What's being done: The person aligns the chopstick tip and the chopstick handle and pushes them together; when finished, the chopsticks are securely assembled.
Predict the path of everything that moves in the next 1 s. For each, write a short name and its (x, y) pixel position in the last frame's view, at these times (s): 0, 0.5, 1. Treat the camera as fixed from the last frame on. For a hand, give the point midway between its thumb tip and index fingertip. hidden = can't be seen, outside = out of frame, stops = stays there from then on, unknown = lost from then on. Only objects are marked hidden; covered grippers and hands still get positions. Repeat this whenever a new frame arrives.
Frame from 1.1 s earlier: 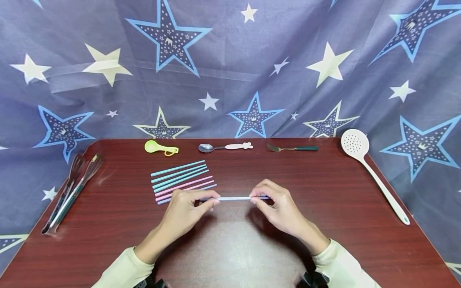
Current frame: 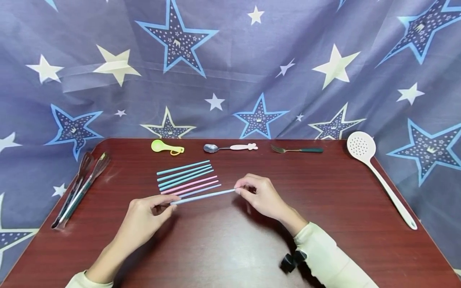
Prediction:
light blue-lavender chopstick: (205, 196) (192, 198) (191, 199)
left hand: (174, 202) (164, 205) (161, 207)
right hand: (231, 190) (217, 189) (215, 189)

